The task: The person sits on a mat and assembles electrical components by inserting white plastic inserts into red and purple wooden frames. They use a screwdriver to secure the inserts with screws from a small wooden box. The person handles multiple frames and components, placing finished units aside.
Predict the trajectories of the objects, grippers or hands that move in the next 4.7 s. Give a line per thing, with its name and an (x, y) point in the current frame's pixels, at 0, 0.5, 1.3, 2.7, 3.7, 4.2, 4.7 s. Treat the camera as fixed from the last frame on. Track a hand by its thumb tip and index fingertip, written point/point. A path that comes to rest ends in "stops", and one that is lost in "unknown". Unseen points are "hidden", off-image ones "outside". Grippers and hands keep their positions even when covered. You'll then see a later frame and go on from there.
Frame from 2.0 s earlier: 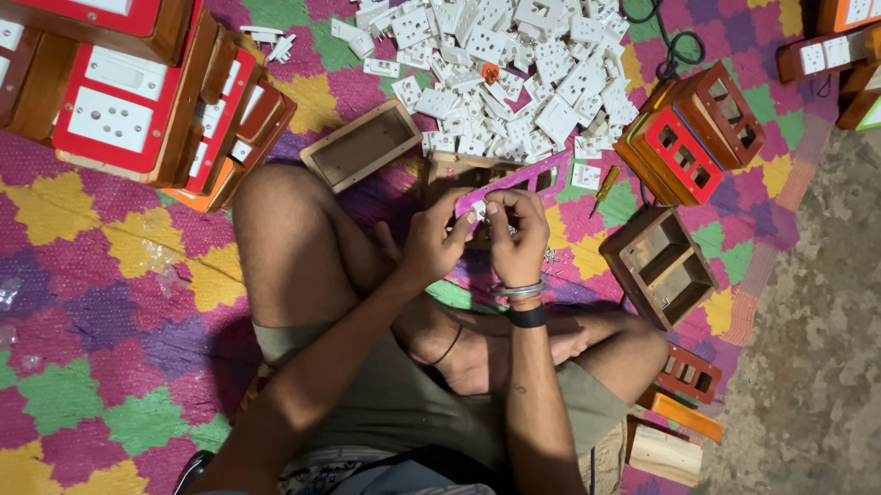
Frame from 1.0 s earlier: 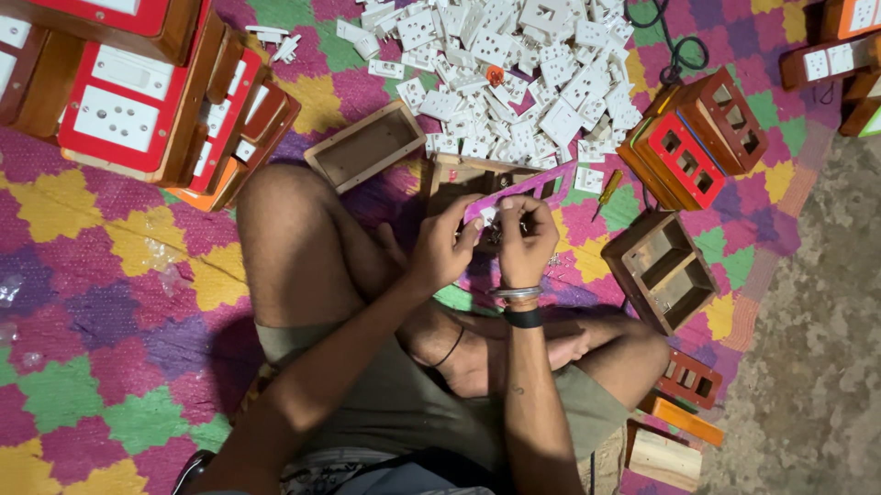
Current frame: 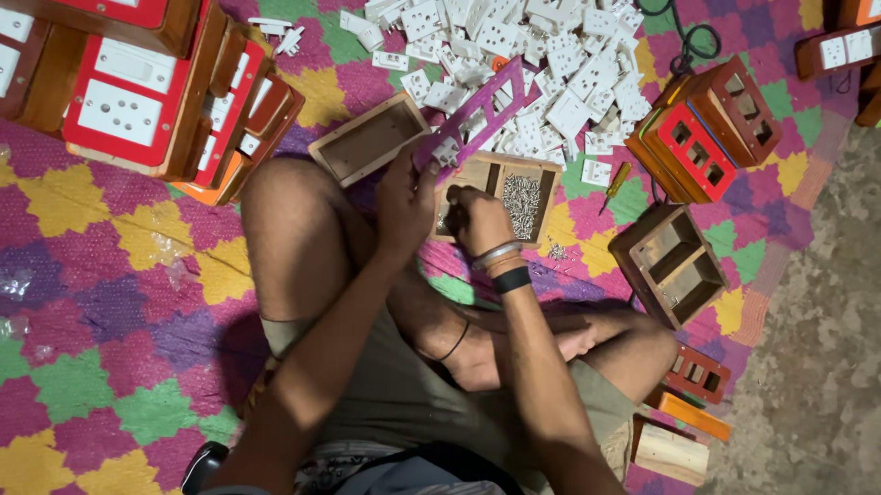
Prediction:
purple faceplate frame: (472, 120) (476, 123) (475, 126) (491, 141) (513, 158) (517, 160) (516, 166)
small white switch insert: (445, 151) (446, 155) (447, 155) (462, 167) (476, 186) (478, 189) (474, 194)
left hand: (431, 163)/(427, 137) (435, 164)/(428, 148) (437, 166)/(436, 147) (453, 177)/(452, 152) (468, 190)/(473, 166) stops
right hand: (455, 214)/(450, 199) (443, 218)/(443, 211) (441, 209)/(449, 208) (480, 205)/(481, 195) (491, 186)/(493, 180) (491, 185)/(495, 181) (493, 186)/(496, 189)

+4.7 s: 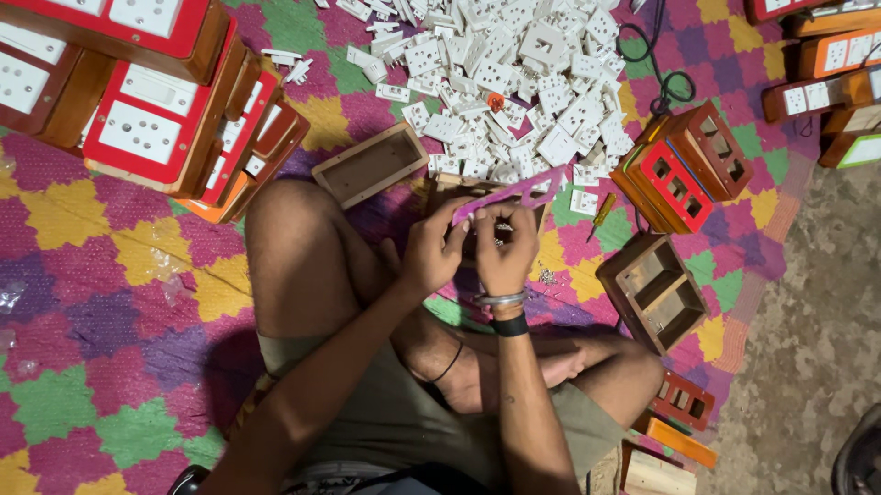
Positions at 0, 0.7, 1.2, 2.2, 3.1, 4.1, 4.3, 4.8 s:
purple faceplate frame: (511, 194) (515, 196) (513, 198) (513, 201) (516, 205) (481, 164) (454, 147) (456, 154)
small white switch insert: (471, 219) (473, 223) (474, 224) (478, 228) (485, 230) (454, 192) (430, 179) (434, 182)
left hand: (466, 221)/(470, 197) (470, 227)/(472, 203) (468, 227)/(474, 204) (471, 232)/(476, 208) (475, 234)/(478, 210) (441, 202)/(440, 184) (421, 193)/(417, 174) (425, 192)/(423, 174)
right hand: (489, 212)/(492, 214) (490, 211)/(494, 218) (489, 212)/(491, 219) (501, 213)/(503, 223) (502, 217)/(511, 231) (482, 232)/(483, 228) (455, 246)/(457, 240) (440, 239)/(447, 235)

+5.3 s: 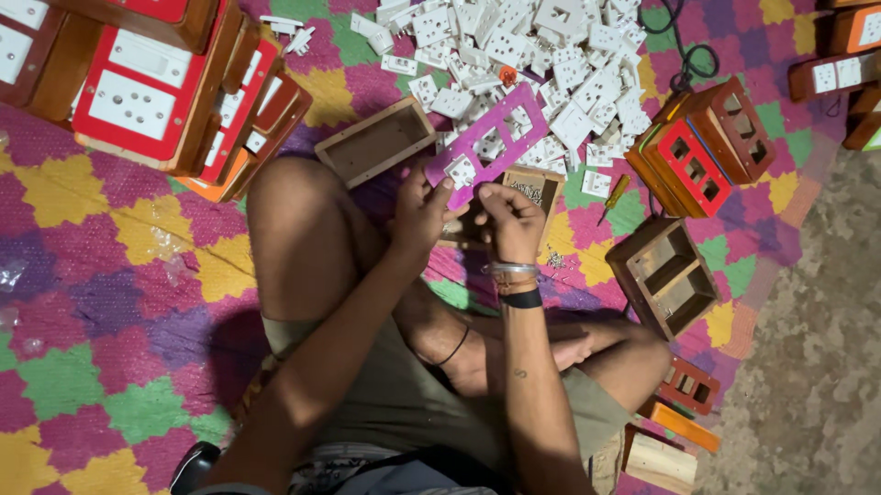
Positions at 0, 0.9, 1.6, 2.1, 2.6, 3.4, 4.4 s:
purple faceplate frame: (487, 144) (486, 149) (475, 142) (505, 170) (474, 168) (357, 51) (471, 136)
small white switch insert: (460, 172) (460, 177) (450, 172) (478, 185) (439, 200) (352, 104) hidden
left hand: (451, 179)/(452, 164) (450, 187)/(449, 173) (445, 180)/(444, 170) (466, 202)/(474, 175) (456, 204)/(441, 138) (397, 99)/(344, 48) (442, 181)/(430, 103)
right hand: (486, 195)/(483, 191) (476, 195)/(479, 187) (448, 222)/(466, 197) (516, 201)/(507, 194) (509, 189)/(486, 191) (451, 69)/(454, 57) (454, 154)/(462, 149)

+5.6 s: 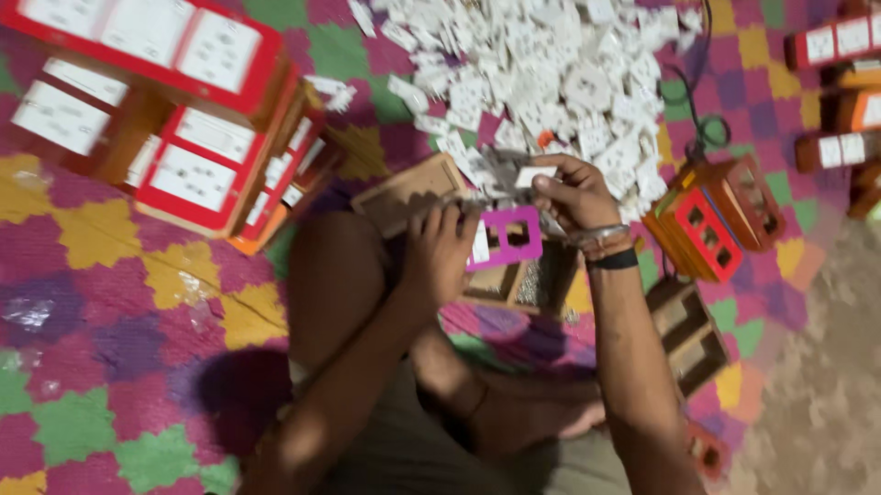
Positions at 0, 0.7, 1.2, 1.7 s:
purple faceplate frame: (493, 238) (533, 283) (545, 296) (542, 302)
white socket insert: (534, 176) (529, 285) (538, 298) (534, 305)
left hand: (467, 271)/(474, 207) (513, 306)/(524, 251) (521, 322)/(538, 266) (511, 329)/(531, 274)
right hand: (539, 182)/(534, 164) (531, 285)/(541, 270) (543, 300)/(557, 293) (543, 310)/(562, 307)

